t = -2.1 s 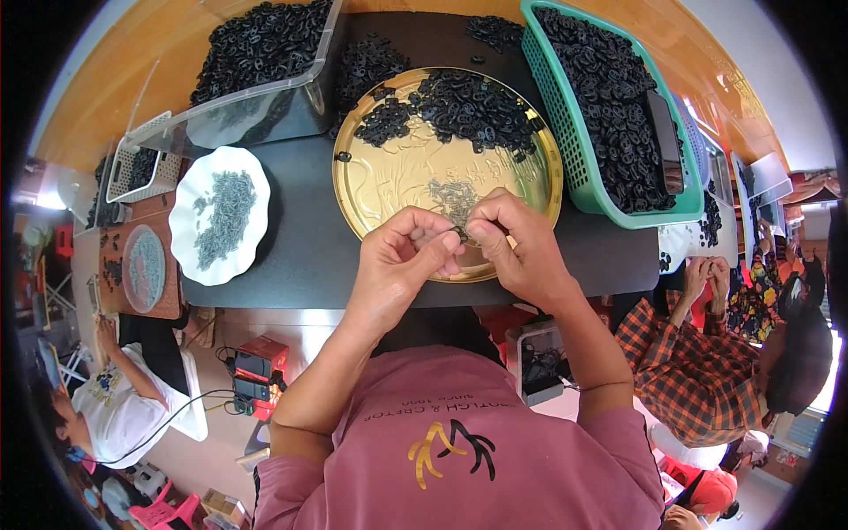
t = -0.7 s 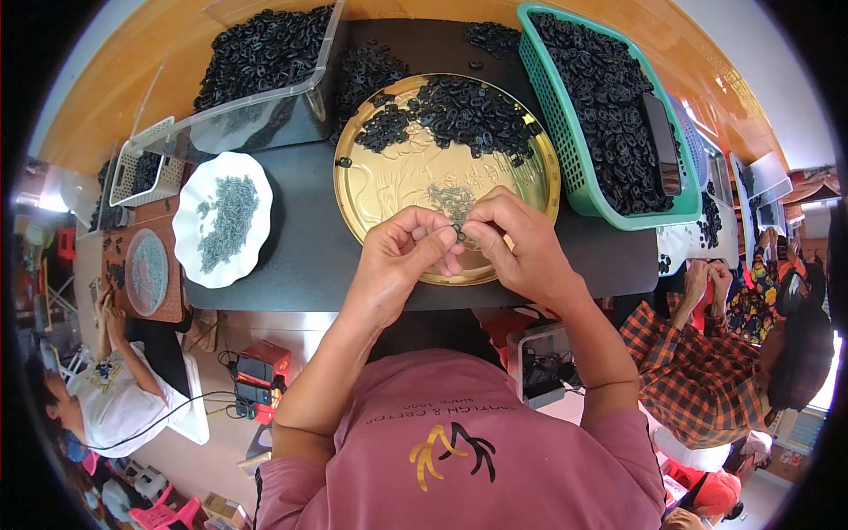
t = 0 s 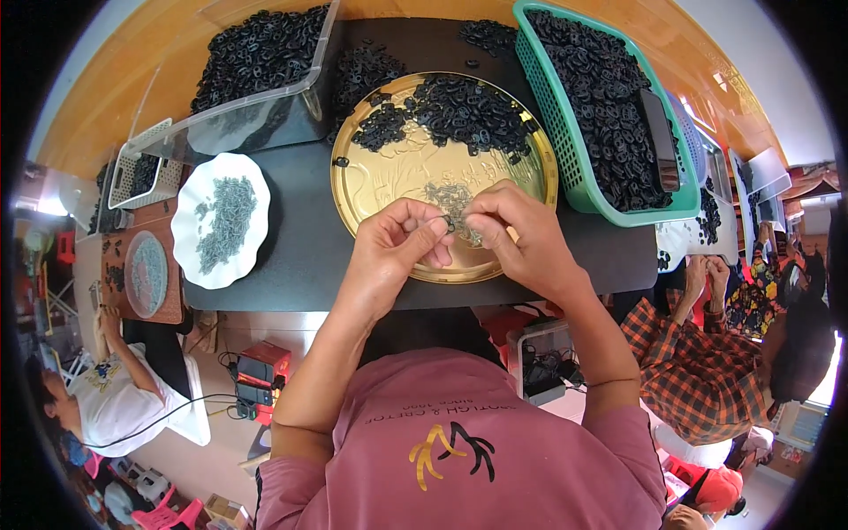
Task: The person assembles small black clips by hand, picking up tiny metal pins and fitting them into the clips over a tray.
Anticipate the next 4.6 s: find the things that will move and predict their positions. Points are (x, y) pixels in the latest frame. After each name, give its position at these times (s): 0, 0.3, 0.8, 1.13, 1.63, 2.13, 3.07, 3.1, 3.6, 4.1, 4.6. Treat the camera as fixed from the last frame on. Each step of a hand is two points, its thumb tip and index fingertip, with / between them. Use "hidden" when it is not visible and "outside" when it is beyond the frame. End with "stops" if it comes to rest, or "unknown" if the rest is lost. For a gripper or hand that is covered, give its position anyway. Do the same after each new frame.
small black plastic clip piece: (447, 223) (450, 233) (451, 234) (454, 238) (459, 233) (430, 211) (453, 224) stops
small black plastic clip piece: hidden hidden hidden hidden hidden hidden (474, 185) (475, 187) (474, 196) (477, 208) (470, 211)
left hand: (439, 222)/(443, 222) (445, 235)/(448, 237) (444, 232)/(446, 235) (452, 238)/(453, 242) (454, 232)/(457, 235) (424, 212)/(427, 212) (446, 222)/(450, 218) (447, 224)/(451, 218) (447, 230)/(451, 222) (443, 226)/(444, 225) (443, 225)/(443, 224)
right hand: (472, 223)/(477, 216) (462, 236)/(468, 227) (463, 236)/(472, 227) (462, 240)/(469, 235) (468, 233)/(474, 230) (497, 145)/(499, 145) (485, 197)/(476, 173) (484, 199)/(475, 174) (483, 211)/(475, 183) (487, 221)/(475, 197) (481, 226)/(469, 198)

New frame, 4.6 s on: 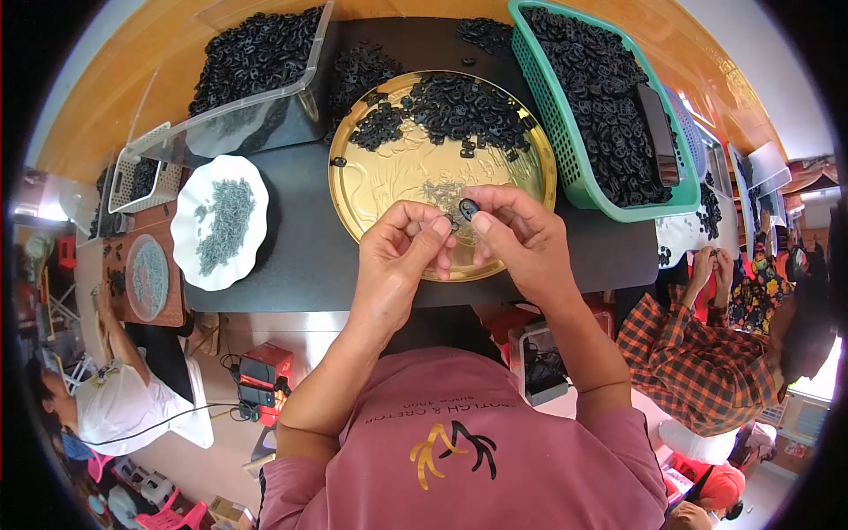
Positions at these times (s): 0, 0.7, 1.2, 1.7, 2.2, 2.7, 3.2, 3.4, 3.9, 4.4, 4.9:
small black plastic clip piece: (450, 223) (451, 225) (452, 228) (447, 223) (443, 242) (440, 244) (444, 240) (480, 206) hidden hidden hidden
small black plastic clip piece: (468, 208) (459, 213) (457, 218) (449, 216) (444, 237) (441, 242) (445, 236) (482, 203) hidden hidden hidden
small black plastic clip piece: (468, 148) (468, 148) (468, 148) (468, 148) (468, 148) (468, 148) (468, 148) (468, 148) (468, 148) (467, 158) (474, 164)
left hand: (442, 223)/(442, 222) (443, 224)/(444, 225) (442, 228)/(445, 227) (441, 229)/(442, 221) (455, 257)/(450, 226) (449, 254)/(445, 229) (457, 254)/(453, 220) (452, 255)/(446, 219) (417, 234)/(415, 222) (416, 237)/(416, 227) (423, 234)/(423, 225)
right hand: (480, 223)/(467, 195) (472, 227)/(459, 201) (471, 228)/(457, 204) (465, 225)/(454, 203) (463, 229)/(457, 217) (453, 236)/(455, 252) (460, 235)/(462, 250) (508, 205)/(501, 207) (521, 159)/(518, 145) (474, 165)/(479, 158) (479, 172)/(484, 169)

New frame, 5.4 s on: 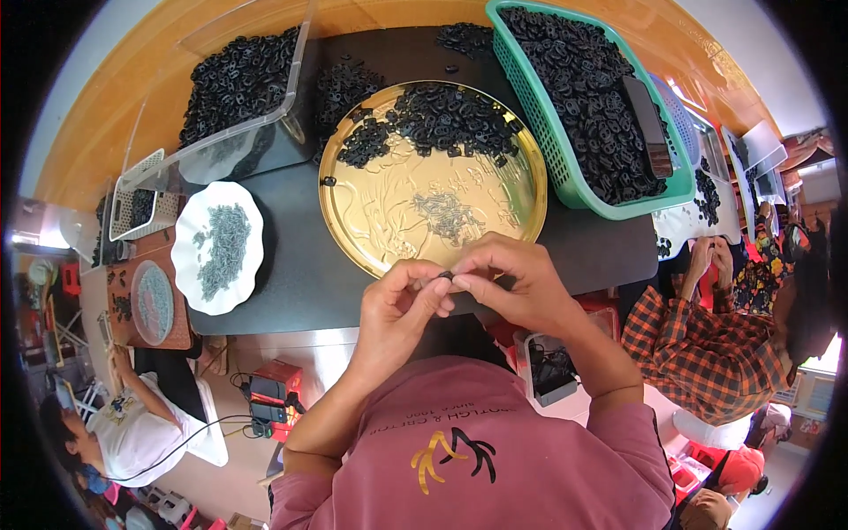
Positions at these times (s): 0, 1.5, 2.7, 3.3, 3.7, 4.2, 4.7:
small black plastic clip piece: (445, 276) (390, 267) (388, 258) (385, 259) (384, 255) stops
left hand: (444, 285)/(446, 277) (387, 273)/(384, 265) (380, 261)/(382, 255) (376, 262)/(378, 256) (375, 259)/(377, 253) stops
right hand: (465, 281)/(463, 271) (491, 239)/(491, 235) (519, 226)/(523, 221) (509, 258)/(511, 247) (516, 252)/(517, 248) (521, 266)/(520, 261) (516, 266)/(513, 260)

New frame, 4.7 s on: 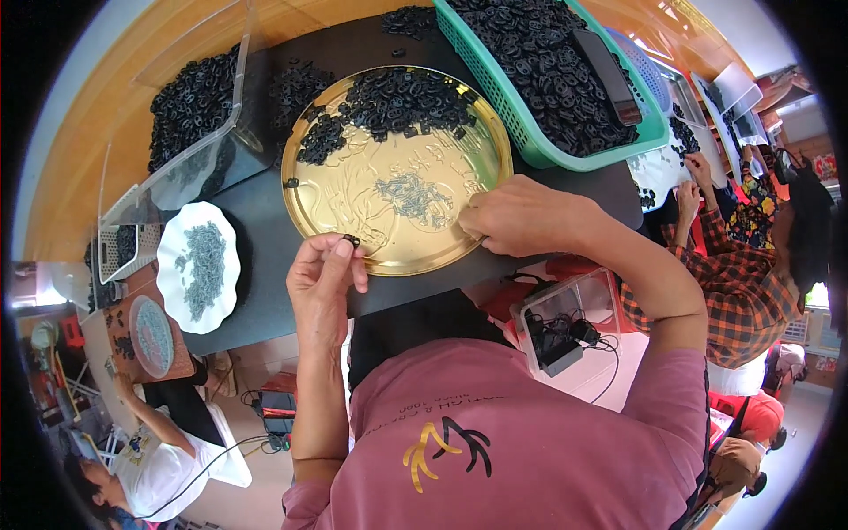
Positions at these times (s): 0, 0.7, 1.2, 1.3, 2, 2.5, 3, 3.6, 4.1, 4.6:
small black plastic clip piece: (351, 242) (370, 239) (394, 231) (396, 229) (401, 233) (404, 233) (404, 232) (402, 228) (408, 240) (411, 230)
tiny metal pin: hidden (419, 224) (400, 220) (400, 221) (404, 227) (408, 225) (406, 227) (404, 226) (408, 236) (416, 226)
left hand: (341, 244)/(345, 241) (361, 241)/(364, 237) (383, 232)/(387, 230) (384, 232)/(388, 230) (393, 237)/(397, 234) (398, 236)/(399, 234) (403, 235)/(404, 234) (394, 230)/(400, 229) (406, 244)/(406, 243) (406, 233)/(406, 232)
right hand: (490, 235)/(486, 229) (436, 227)/(427, 223) (411, 216)/(406, 218) (411, 216)/(406, 219) (413, 224)/(416, 219) (418, 222)/(421, 218) (417, 225)/(422, 222) (430, 218)/(428, 211) (423, 235)/(428, 231) (432, 218)/(432, 222)

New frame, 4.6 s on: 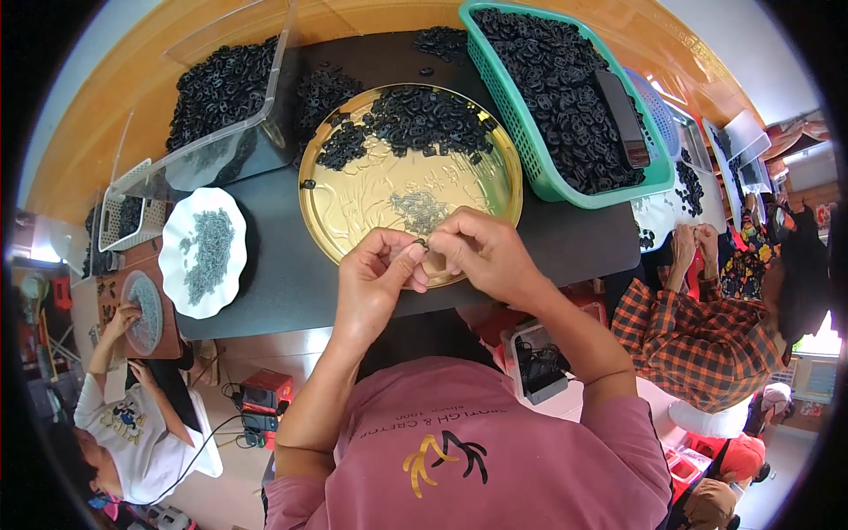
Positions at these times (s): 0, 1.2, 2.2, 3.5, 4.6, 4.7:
small black plastic clip piece: (421, 245) (387, 239) (386, 228) (401, 238) (409, 235) (411, 236)
small black plastic clip piece: hidden (422, 155) (418, 165) (416, 222) (431, 220) (434, 221)
left hand: (416, 248)/(417, 247) (381, 240)/(382, 239) (381, 232)/(384, 228) (395, 244)/(394, 236) (401, 238)/(403, 234) (403, 237)/(404, 235)
right hand: (443, 237)/(442, 241) (436, 157)/(436, 151) (424, 170)/(419, 159) (428, 234)/(425, 210) (443, 229)/(437, 212) (445, 233)/(438, 213)

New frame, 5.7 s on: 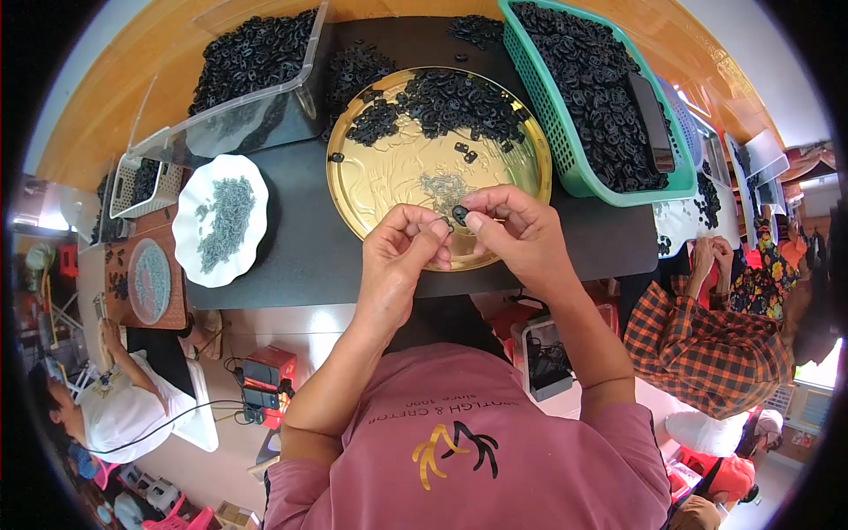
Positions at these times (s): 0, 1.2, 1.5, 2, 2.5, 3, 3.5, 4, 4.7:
small black plastic clip piece: (445, 223) (453, 239) (450, 241) (448, 244) (450, 244) hidden hidden hidden hidden
small black plastic clip piece: (460, 215) (456, 233) (451, 235) (449, 241) (452, 242) hidden hidden hidden hidden
small black plastic clip piece: (461, 147) (461, 147) (461, 147) (461, 147) (461, 147) (461, 147) (463, 149) (447, 164) (415, 222)
left hand: (440, 227)/(439, 223) (458, 250)/(454, 223) (459, 258)/(451, 226) (460, 257)/(451, 233) (465, 258)/(451, 234) (414, 225)/(405, 208) (404, 219)/(397, 207) (405, 220)/(402, 208) (408, 225)/(409, 221)
right hand: (474, 222)/(465, 205) (473, 227)/(468, 213) (469, 228)/(467, 231) (460, 234)/(465, 253) (463, 233)/(470, 256) (630, 115)/(629, 103) (472, 146)/(474, 140) (459, 171)/(461, 171) (458, 153)/(454, 149)

